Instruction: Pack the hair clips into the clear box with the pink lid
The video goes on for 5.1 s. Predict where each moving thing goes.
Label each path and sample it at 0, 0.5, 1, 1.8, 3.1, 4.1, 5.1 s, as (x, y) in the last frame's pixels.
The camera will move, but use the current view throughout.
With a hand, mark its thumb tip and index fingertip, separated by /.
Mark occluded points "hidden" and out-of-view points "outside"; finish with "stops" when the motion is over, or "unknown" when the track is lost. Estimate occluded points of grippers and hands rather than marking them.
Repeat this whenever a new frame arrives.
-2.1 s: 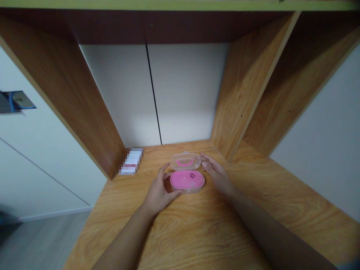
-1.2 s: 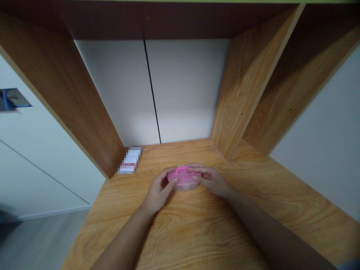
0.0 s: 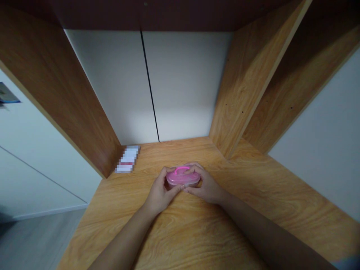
clear oval box with pink-handled hinged lid: (183, 178) (184, 178) (184, 177) (184, 177) (214, 152) stops
pink oval inner lid: (183, 177) (184, 176) (184, 175) (184, 175) (215, 148) (217, 149) (214, 148)
left hand: (184, 185)/(177, 173) (183, 187)/(177, 173) (182, 187)/(175, 167) (181, 188)/(179, 176) (175, 184)/(175, 170) stops
right hand: (185, 189)/(187, 176) (185, 187)/(186, 177) (190, 189)/(187, 164) (192, 186)/(188, 166) (212, 160)/(222, 147) (196, 183)/(191, 179) (217, 156)/(219, 145)

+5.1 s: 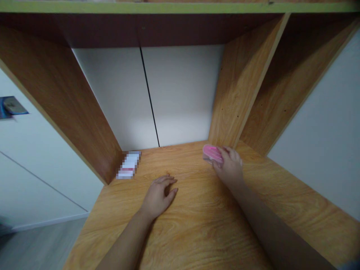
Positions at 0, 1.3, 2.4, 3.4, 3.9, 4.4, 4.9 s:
clear oval box with pink-handled hinged lid: (213, 155) (183, 183) (179, 186) (179, 188) (178, 186) (179, 186) (184, 189)
pink oval inner lid: (213, 152) (183, 179) (178, 178) (178, 179) (177, 178) (178, 179) (185, 184)
left hand: (175, 189)/(178, 182) (182, 194)/(177, 179) (183, 195)/(182, 179) (183, 196)/(183, 179) (183, 195)/(181, 179) (183, 195)/(181, 179) (184, 203)/(181, 178)
right hand: (216, 159)/(217, 149) (191, 189)/(186, 176) (189, 188)/(183, 181) (186, 191)/(182, 181) (185, 190)/(182, 180) (187, 188)/(181, 181) (192, 177)/(184, 170)

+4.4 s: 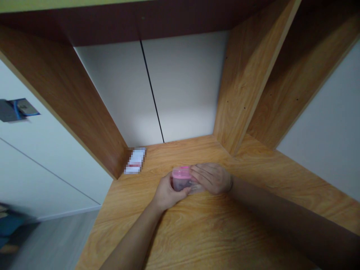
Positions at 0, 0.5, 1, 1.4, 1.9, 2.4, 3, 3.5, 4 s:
clear oval box with pink-handled hinged lid: (185, 180) (191, 182) (192, 185) (192, 185) (192, 184) (191, 182) (190, 181) (192, 181) (187, 183)
pink oval inner lid: (184, 173) (191, 178) (192, 181) (192, 181) (192, 180) (191, 178) (190, 178) (192, 178) (193, 177)
left hand: (190, 188)/(187, 173) (191, 196)/(187, 172) (192, 199)/(186, 178) (192, 199)/(183, 183) (192, 199)/(184, 178) (180, 180)/(175, 180) (172, 177)/(171, 186) (188, 191)/(179, 179) (194, 191)/(189, 177)
right hand: (193, 181)/(188, 175) (198, 170)/(190, 164) (203, 163)/(196, 153) (201, 168)/(196, 160) (203, 173)/(198, 169) (199, 192)/(192, 166) (196, 190)/(191, 166) (200, 188)/(192, 169) (194, 187)/(191, 182)

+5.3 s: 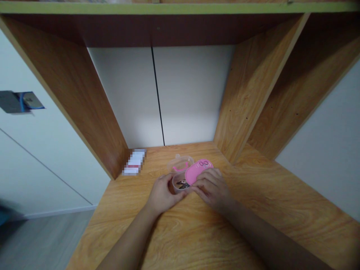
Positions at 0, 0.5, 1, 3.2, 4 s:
clear oval box with pink-handled hinged lid: (183, 182) (181, 179) (179, 176) hidden (179, 176)
pink oval inner lid: (198, 171) (207, 174) (211, 176) (213, 166) (215, 162)
bunch of small hair ties: (204, 163) (213, 169) (219, 174) (222, 177) (222, 177)
bunch of black and metallic hair clips: (183, 184) (181, 180) (179, 177) hidden (179, 177)
right hand: (193, 187)/(195, 188) (202, 176)/(205, 180) (215, 183)/(209, 166) (215, 163)/(216, 160) (218, 163)/(217, 161)

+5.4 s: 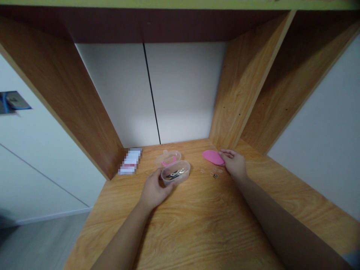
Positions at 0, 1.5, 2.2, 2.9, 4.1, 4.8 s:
clear oval box with pink-handled hinged lid: (175, 173) (176, 174) (177, 174) (185, 180) (187, 178) (190, 180)
bunch of black and metallic hair clips: (175, 174) (176, 174) (177, 175) (184, 178) hidden (187, 198)
left hand: (174, 182)/(170, 173) (174, 182)/(170, 172) (175, 184)/(172, 172) (177, 188)/(181, 173) stops
right hand: (220, 152)/(219, 152) (218, 166)/(213, 167) (212, 172)/(199, 168) (199, 168)/(197, 161) (205, 173)/(201, 177) (208, 178)/(204, 179)

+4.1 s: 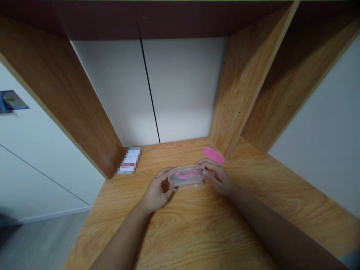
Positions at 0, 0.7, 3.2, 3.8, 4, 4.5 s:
clear oval box with pink-handled hinged lid: (186, 177) (189, 179) (178, 168) stops
silver hair clip: hidden hidden hidden (189, 188) (190, 181) (185, 167)
left hand: (177, 188)/(180, 172) (177, 189)/(179, 172) (173, 178)/(168, 164) stops
right hand: (204, 172)/(200, 176) (207, 177)/(203, 178) (196, 173)/(191, 173) (195, 188)/(194, 188) (198, 184)/(197, 184) (201, 194)/(196, 188)

